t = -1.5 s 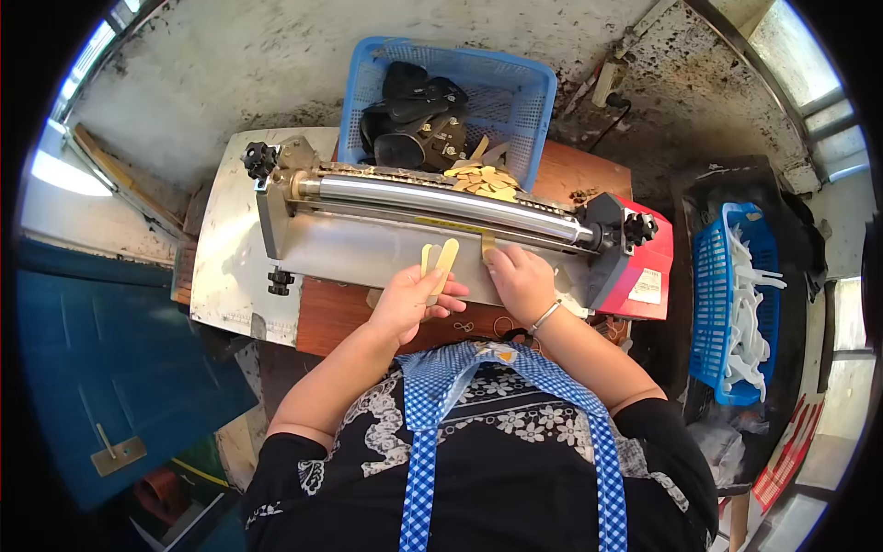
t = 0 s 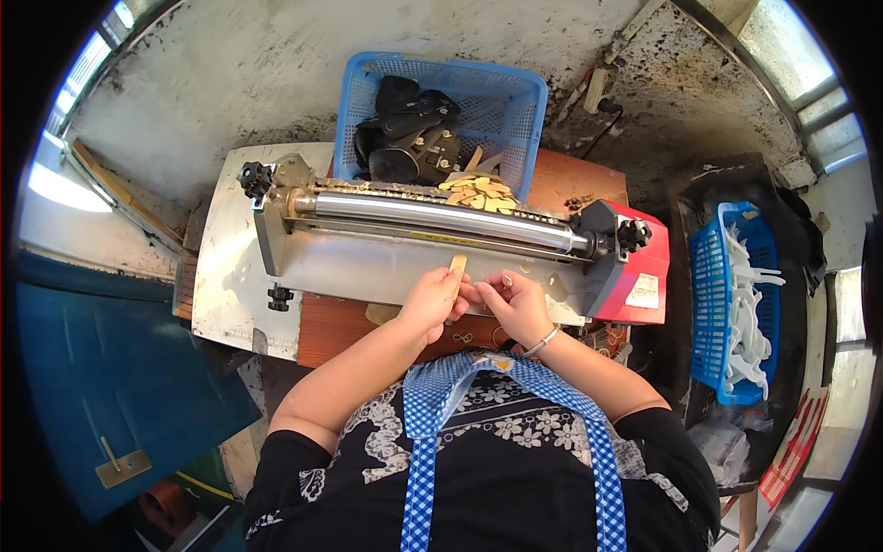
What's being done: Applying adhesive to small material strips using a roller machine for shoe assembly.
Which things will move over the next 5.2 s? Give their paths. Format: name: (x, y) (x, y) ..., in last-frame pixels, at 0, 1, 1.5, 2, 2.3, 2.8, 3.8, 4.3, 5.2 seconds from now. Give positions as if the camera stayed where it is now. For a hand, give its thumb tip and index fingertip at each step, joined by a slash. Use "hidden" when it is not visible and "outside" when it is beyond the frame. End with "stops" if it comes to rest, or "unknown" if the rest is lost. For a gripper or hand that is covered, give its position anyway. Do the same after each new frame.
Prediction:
pile of glued tan strips: (477, 190) (477, 190) (477, 190) (479, 199) (474, 191) (481, 157) stops
tan strip with grey back: (455, 269) (452, 259) (437, 267) (454, 293) (454, 295) (466, 274) (474, 157) hidden hidden
left hand: (461, 268)/(468, 281) (462, 309)/(488, 288) (454, 317)/(462, 303) (446, 334)/(454, 319) (438, 333)/(448, 317) (449, 285)/(451, 277) (478, 159)/(465, 135) (495, 139)/(464, 113) (658, 401)/(649, 395)
right hand: (480, 291)/(482, 283) (575, 313)/(572, 316) (554, 200)/(546, 171) (491, 208)/(445, 200) (494, 200)/(481, 196) (507, 144)/(489, 113) (524, 155)/(510, 112) (581, 145)/(600, 123) (670, 401)/(649, 383)

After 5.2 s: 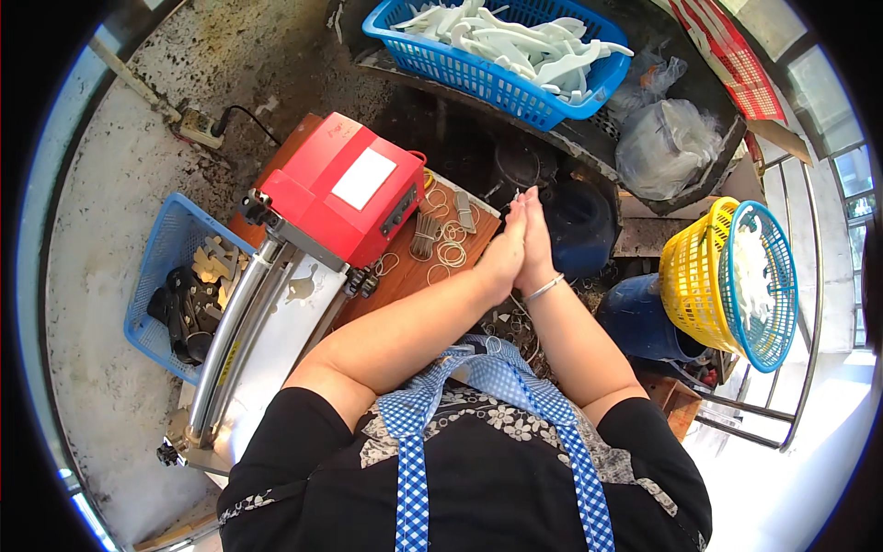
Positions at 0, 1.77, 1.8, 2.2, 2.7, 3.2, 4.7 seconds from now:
bundle of tan and grey strips: (465, 211) (378, 223) (351, 252) (282, 380) (257, 455) (262, 453) (255, 417)
rubber band: hidden (391, 236) (366, 261) hidden hidden hidden hidden
left hand: (521, 208)/(522, 206) (350, 269)/(356, 253) (335, 265)/(347, 248) (272, 348)/(297, 322) (231, 445)/(250, 450) (282, 423)/(278, 406) (271, 389)/(272, 378)
right hand: (534, 191)/(512, 197) (393, 245)/(400, 218) (364, 273)/(363, 241) (305, 363)/(296, 359) (343, 431)/(334, 433) (280, 381)/(280, 366) (271, 345)/(283, 352)

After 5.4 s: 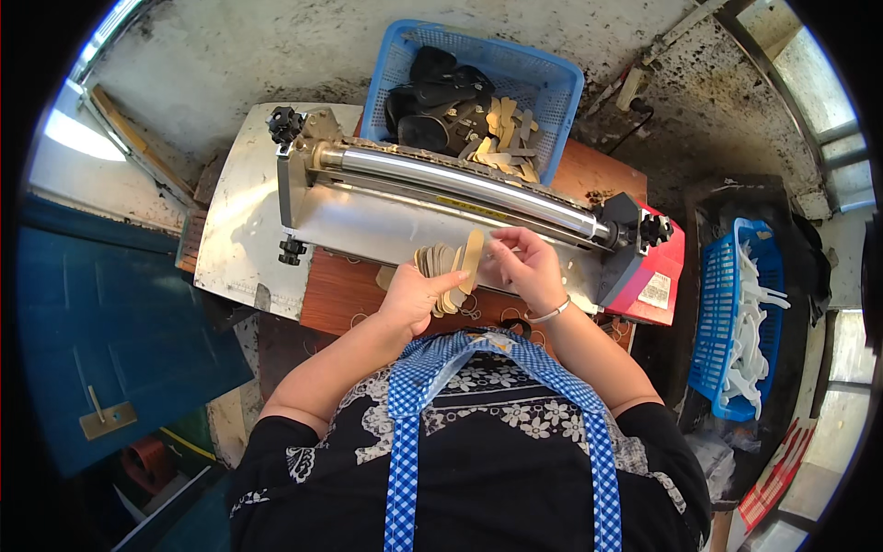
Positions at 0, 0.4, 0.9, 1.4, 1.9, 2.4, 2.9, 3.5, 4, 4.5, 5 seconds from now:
tan strip with grey back: (470, 259) (499, 228) hidden hidden hidden hidden hidden hidden hidden hidden hidden
tan strip with grey back: hidden hidden (471, 269) (498, 232) hidden hidden hidden hidden hidden hidden hidden
left hand: (463, 271)/(461, 257) (463, 270)/(461, 260) (469, 266)/(465, 265) (445, 260)/(450, 253) (462, 268)/(464, 261) (458, 266)/(457, 258) (453, 263)/(456, 254) (459, 266)/(455, 255) (456, 257)/(458, 257) (463, 265)/(460, 255) (458, 252)/(455, 253)
right hand: (495, 246)/(495, 243) (526, 222)/(522, 230) (481, 266)/(483, 269) (516, 240)/(519, 234) (465, 287)/(470, 287) (465, 276)/(474, 277) (479, 270)/(484, 280) (469, 279)/(474, 290) (484, 257)/(487, 271) (464, 282)/(470, 290) (470, 266)/(465, 285)

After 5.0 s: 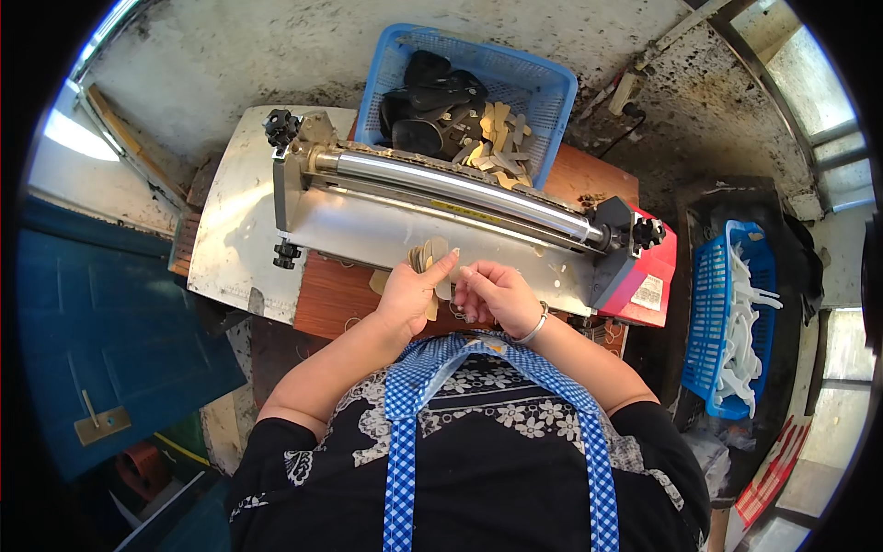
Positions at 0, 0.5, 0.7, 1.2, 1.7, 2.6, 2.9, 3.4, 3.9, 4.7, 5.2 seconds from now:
tan strip with grey back: hidden hidden hidden hidden hidden hidden (455, 263) (477, 254) hidden hidden hidden
tan strip with grey back: hidden hidden hidden hidden hidden hidden hidden hidden (468, 251) (509, 236) hidden
left hand: (453, 255)/(450, 256) (438, 265)/(448, 251) (444, 265)/(450, 251) (447, 257)/(450, 250) (450, 252)/(449, 244) (454, 257)/(451, 250) (461, 257)/(455, 250) (458, 249)/(460, 252) (466, 258)/(470, 255) (463, 260)/(461, 256) (460, 252)/(456, 247)
right hand: (465, 269)/(460, 288) (500, 255)/(501, 267) (496, 247)/(493, 252) (470, 290)/(484, 292) (493, 248)/(501, 247) (500, 256)/(501, 267) (494, 258)/(492, 254) (473, 272)/(476, 287) (465, 275)/(472, 283) (504, 267)/(507, 267) (470, 279)/(471, 286)

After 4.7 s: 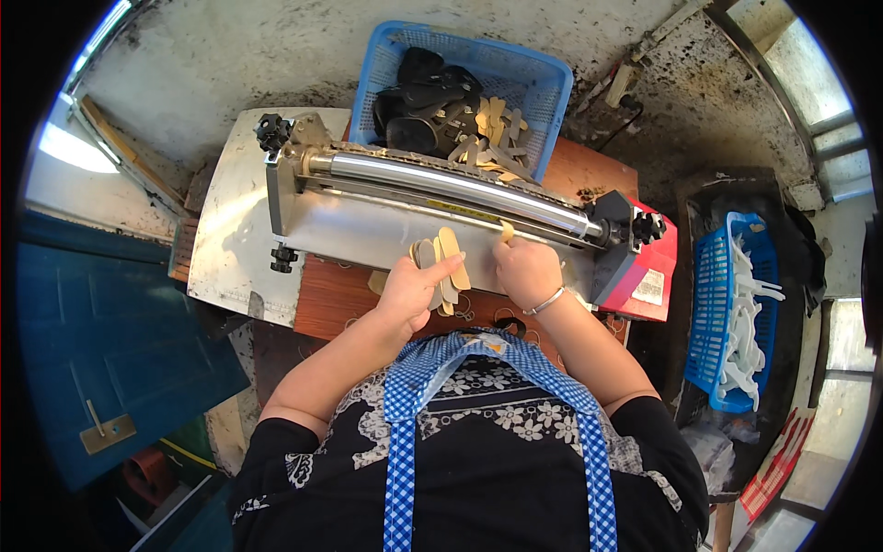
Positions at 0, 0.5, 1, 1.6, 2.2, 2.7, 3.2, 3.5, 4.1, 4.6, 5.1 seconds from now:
bundle of tan and grey strips: (440, 268) (438, 264) (430, 265) (429, 264) (433, 267) (425, 259) (422, 257) (430, 262) (424, 254) (428, 257) (419, 256)
tan strip with grey back: (454, 258) (456, 251) (491, 238) hidden hidden hidden hidden hidden hidden hidden hidden
tan strip with grey back: hidden hidden hidden hidden (462, 246) (494, 236) hidden hidden hidden hidden hidden
tan strip with grey back: hidden hidden hidden hidden hidden hidden (438, 250) (474, 249) hidden hidden hidden
left hand: (460, 260)/(458, 255) (457, 251)/(453, 246) (450, 253)/(449, 247) (432, 239)/(442, 247) (447, 247)/(448, 244) (447, 246)/(441, 240) (442, 240)/(436, 235) (444, 244)/(444, 242) (437, 242)/(438, 233) (446, 246)/(441, 238) (431, 239)/(426, 234)
right hand: (502, 265)/(505, 265) (468, 279)/(469, 285) (492, 246)/(488, 265) (491, 265)/(501, 269) (463, 264)/(468, 281) (485, 257)/(499, 272) (487, 246)/(485, 242) (473, 264)/(473, 277) (494, 245)/(493, 258) (460, 274)/(463, 289) (482, 263)/(487, 273)

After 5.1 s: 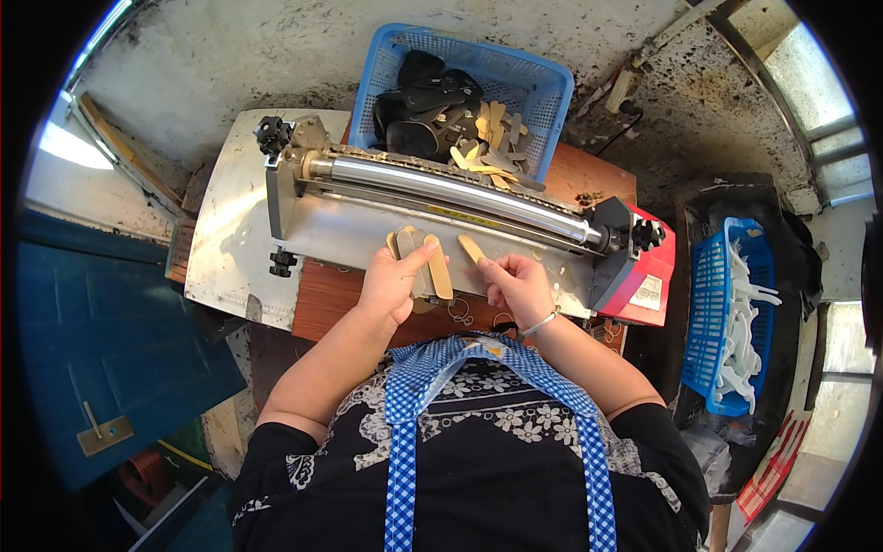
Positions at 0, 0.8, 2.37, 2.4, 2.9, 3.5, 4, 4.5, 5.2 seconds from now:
tan strip with grey back: hidden hidden hidden hidden (472, 252) (506, 255) (497, 242) hidden hidden
tan strip with grey back: hidden hidden hidden hidden hidden hidden (442, 257) (495, 240) hidden
tan strip with grey back: hidden hidden hidden hidden hidden hidden hidden (434, 248) (495, 234)
left hand: (432, 244)/(427, 239) (442, 244)/(450, 242) (425, 231)/(436, 254) (427, 230)/(437, 254) (445, 260)/(455, 257) (440, 262)/(449, 261) (437, 267)/(433, 261) (443, 267)/(431, 262) (445, 255)/(438, 266)
right hand: (482, 269)/(487, 278) (450, 281)/(453, 287) (465, 263)/(465, 269) (451, 275)/(455, 277) (465, 269)/(456, 285) (518, 261)/(502, 272) (507, 258)/(503, 254) (493, 240)/(489, 251) (492, 242)/(491, 249)

